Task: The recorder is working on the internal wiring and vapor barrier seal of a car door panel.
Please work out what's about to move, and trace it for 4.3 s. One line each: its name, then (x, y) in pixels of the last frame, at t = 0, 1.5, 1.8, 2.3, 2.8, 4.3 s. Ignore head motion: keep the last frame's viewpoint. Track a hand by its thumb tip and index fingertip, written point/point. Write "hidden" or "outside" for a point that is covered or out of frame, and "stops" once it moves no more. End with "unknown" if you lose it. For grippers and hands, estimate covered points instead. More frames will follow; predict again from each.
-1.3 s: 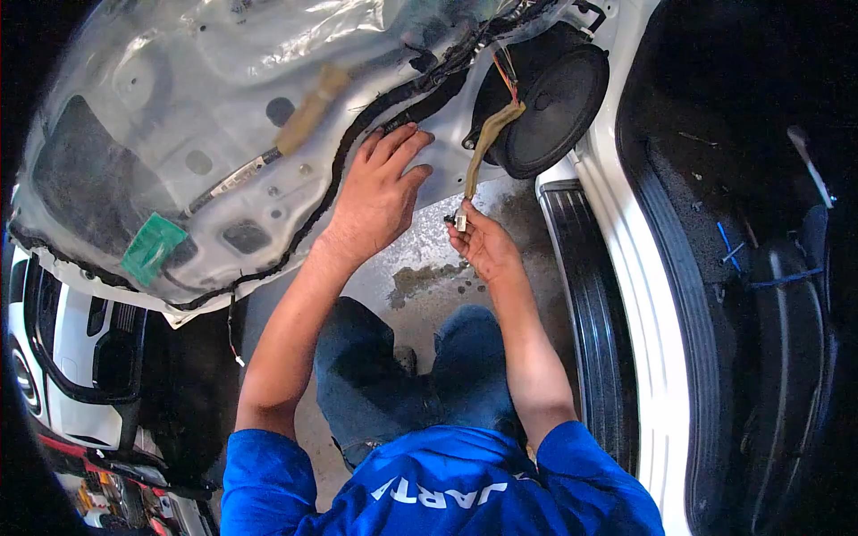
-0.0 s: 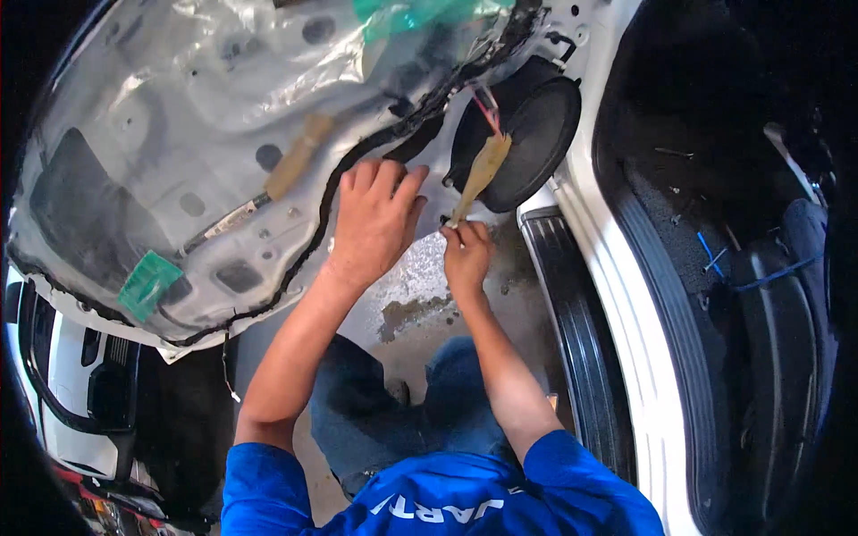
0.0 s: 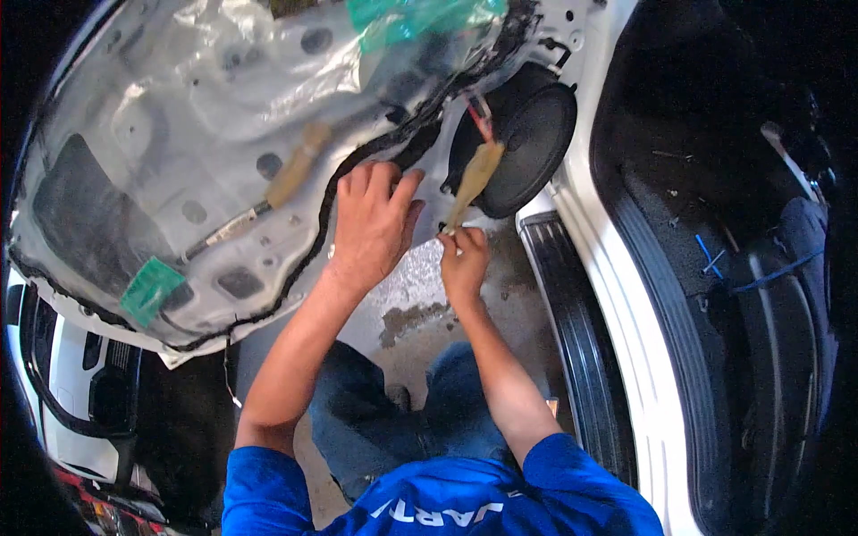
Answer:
tan foam-wrapped wire with white connector: (477, 174) (503, 175) (500, 171) (486, 176) (513, 130) (498, 235)
black taped wiring harness with connectors: (410, 150) (347, 166) (356, 174) (355, 166) (437, 179) (453, 190)
clear plastic vapor barrier sheet with green tape: (235, 147) (235, 147) (235, 147) (235, 147) (235, 147) (186, 78)
left hand: (406, 211)/(421, 181) (370, 208)/(360, 149) (387, 212)/(375, 145) (304, 170)/(348, 173) (431, 222)/(423, 158) (480, 80)/(444, 0)
right hand: (440, 236)/(447, 229) (448, 230)/(451, 228) (451, 227)/(452, 226) (482, 208)/(513, 156) (527, 156)/(528, 116) (486, 138)/(494, 100)

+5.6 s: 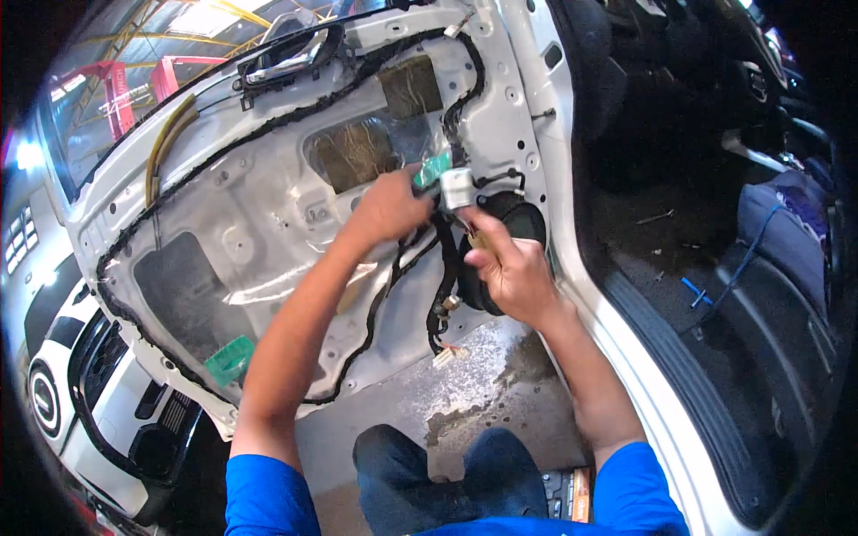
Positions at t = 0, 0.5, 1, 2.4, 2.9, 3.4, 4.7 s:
tan foam-wrapped wire with white connector: (480, 241) (509, 239) (452, 243) (365, 115) (438, 141) (428, 83) (515, 164)
clear plastic vapor barrier sheet with green tape: (282, 221) (287, 219) (284, 221) (299, 223) (313, 231) (285, 223) (285, 229)
left hand: (423, 198)/(413, 173) (414, 164)/(421, 179) (408, 185)/(417, 175) (305, 37)/(309, 28) (464, 58)/outside (419, 206)/(421, 172) (433, 173)/(454, 158)
right hand: (476, 249)/(478, 210) (446, 235)/(442, 224) (446, 209)/(441, 210) (452, 215)/(480, 195) (437, 185)/(438, 151) (425, 112)/(430, 103) (481, 186)/(477, 177)

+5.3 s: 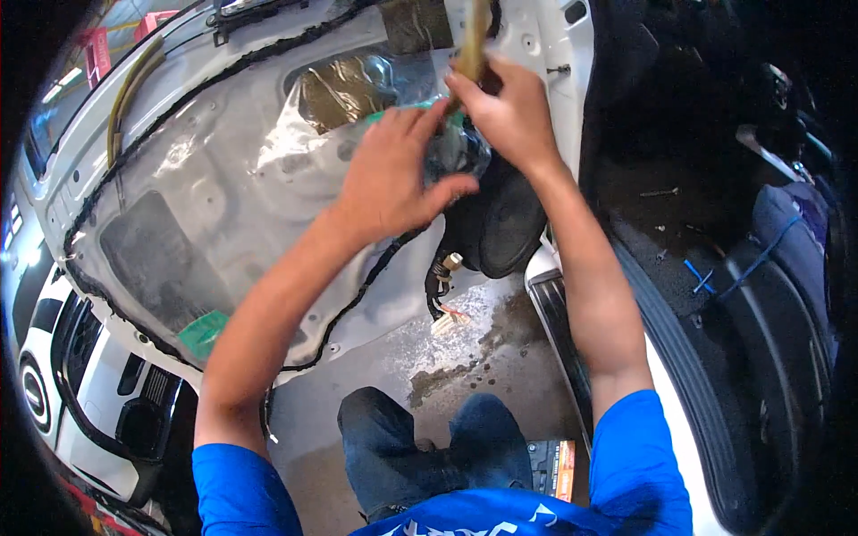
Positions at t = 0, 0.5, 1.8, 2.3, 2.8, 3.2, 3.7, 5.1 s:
tan foam-wrapped wire with white connector: (473, 43) (347, 77) stops
black taped wiring harness with connectors: (445, 252) (445, 252) (410, 155) (436, 176) (423, 206) (419, 205) (400, 207) (390, 150)
clear plastic vapor barrier sheet with green tape: (261, 181) (259, 183) (283, 185) (254, 213) (267, 205) (263, 206) (275, 198) (268, 202)
left hand: (461, 176)/(448, 115) (442, 142)/(422, 136) (362, 64)/(358, 91) (401, 90)/(375, 120) (389, 119)/(391, 103) (396, 139)/(400, 102) (405, 140)/(416, 102) (315, 112)/(350, 48)
right hand: (447, 81)/(456, 68) (446, 266)/(477, 234) (419, 189)/(420, 171) (375, 197)/(379, 191) (386, 146)/(393, 142) (391, 151)/(383, 141) (396, 165)/(393, 157) (461, 160)/(451, 162)

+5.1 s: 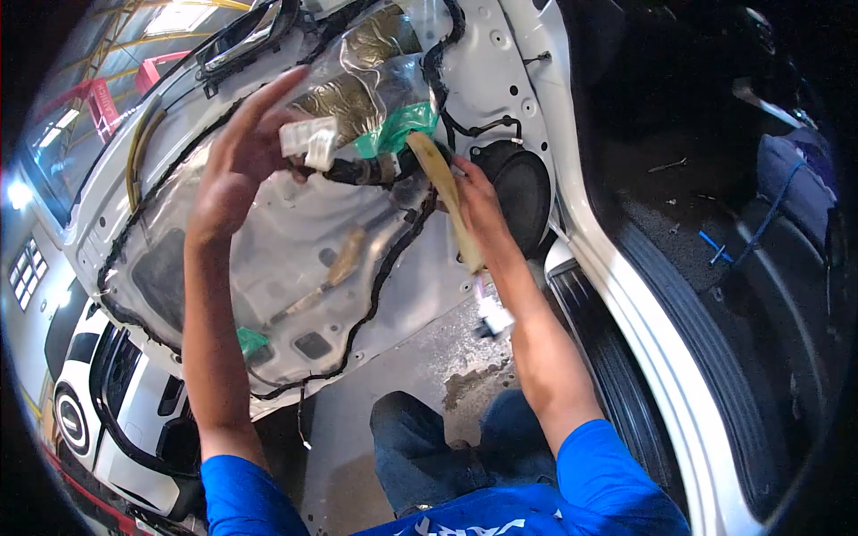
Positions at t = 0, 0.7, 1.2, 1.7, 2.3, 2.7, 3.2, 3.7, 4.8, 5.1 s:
tan foam-wrapped wire with white connector: (448, 198) (409, 249) (320, 220) (277, 215) (315, 180) (353, 197) (360, 226) (360, 246) (372, 233) (372, 233)
black taped wiring harness with connectors: (354, 170) (359, 182) (360, 186) (360, 186) (357, 190) (338, 230) (380, 201) (385, 198) (414, 211) (414, 211)
clear plastic vapor barrier sheet with green tape: (275, 228) (267, 197) (269, 214) (275, 218) (268, 230) (242, 220) (246, 214) (258, 219) (279, 208) (258, 184)
left hand: (281, 152)/(308, 86) (413, 180)/(389, 141) (353, 167)/(347, 153) (367, 146)/(364, 157) (372, 136)/(380, 141) (391, 136)/(395, 146) (395, 165)/(398, 171) (380, 219)/(381, 204) (408, 94)/(400, 79) (436, 85)/(425, 65)
right hand: (449, 163)/(442, 166) (410, 139)/(412, 137) (420, 150)/(426, 150) (411, 171)/(416, 167) (415, 167)/(415, 167) (408, 180)/(413, 174) (406, 224)/(414, 223) (432, 123)/(437, 126) (441, 131)/(441, 132) (442, 130)/(454, 132)

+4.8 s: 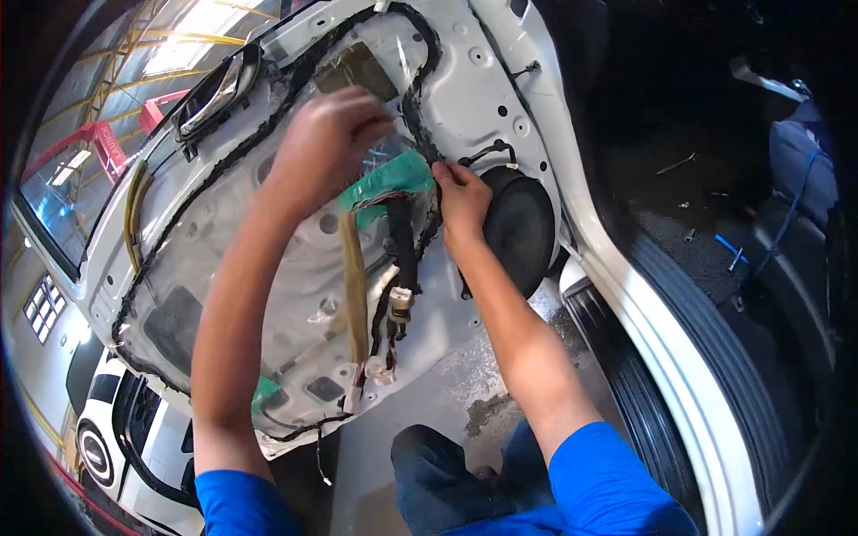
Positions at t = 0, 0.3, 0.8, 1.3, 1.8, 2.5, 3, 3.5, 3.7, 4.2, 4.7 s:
clear plastic vapor barrier sheet with green tape: (284, 255) (261, 233) (261, 235) (258, 233) (257, 241) (276, 289) (284, 293) (307, 317) (298, 324) (308, 315) (309, 311)
left hand: (388, 137)/(378, 121) (423, 117)/(409, 97) (408, 127)/(397, 111) (428, 111)/(423, 69) (420, 177)/(437, 155) (389, 390)/(400, 386) (386, 346)/(393, 340) (377, 364)/(383, 364) (372, 378)/(377, 379) (372, 385)/(378, 387) (369, 389)/(376, 390)
right hand: (435, 165)/(436, 165) (436, 164)/(450, 163) (427, 167)/(446, 170) (430, 172)/(458, 166) (425, 218)/(443, 203) (433, 280)/(433, 265) (455, 268)/(436, 253) (400, 281)/(405, 281) (395, 296)/(404, 291) (407, 289)/(425, 275) (432, 282)/(420, 246)

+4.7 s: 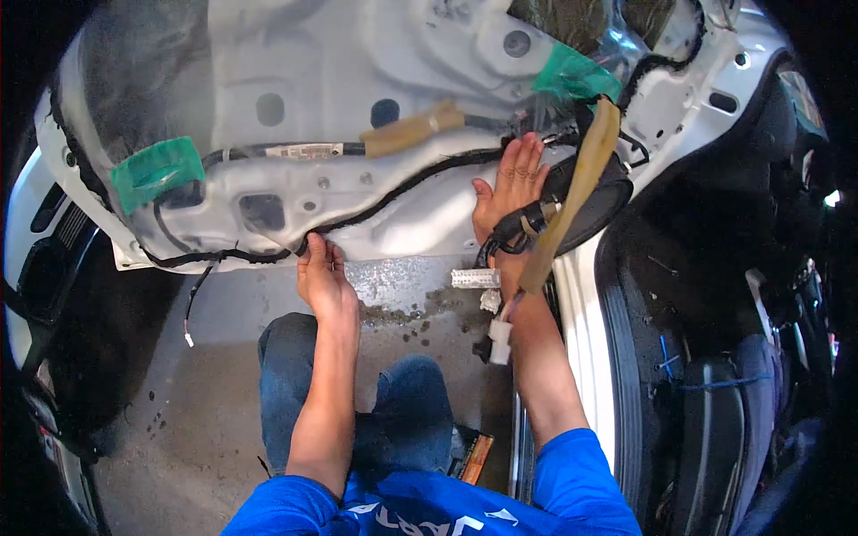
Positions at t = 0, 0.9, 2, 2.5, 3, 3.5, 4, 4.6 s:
clear plastic vapor barrier sheet with green tape: (322, 94) (379, 41) (366, 34) (360, 23) (356, 17) (373, 16) (373, 16) (309, 99)
left hand: (310, 236)/(316, 242) (470, 194)/(511, 164) (532, 173)/(516, 149) (480, 146)/(479, 132) (483, 162)/(475, 140) (550, 210)/(578, 172) (532, 242)/(545, 213) (263, 253)/(254, 260)
right hand: (483, 179)/(519, 142) (561, 146)/(565, 155) (649, 208)/(645, 209) (566, 124)/(576, 138) (565, 126)/(578, 138) (588, 155)/(613, 130) (554, 185)/(582, 149) (333, 277)/(305, 246)

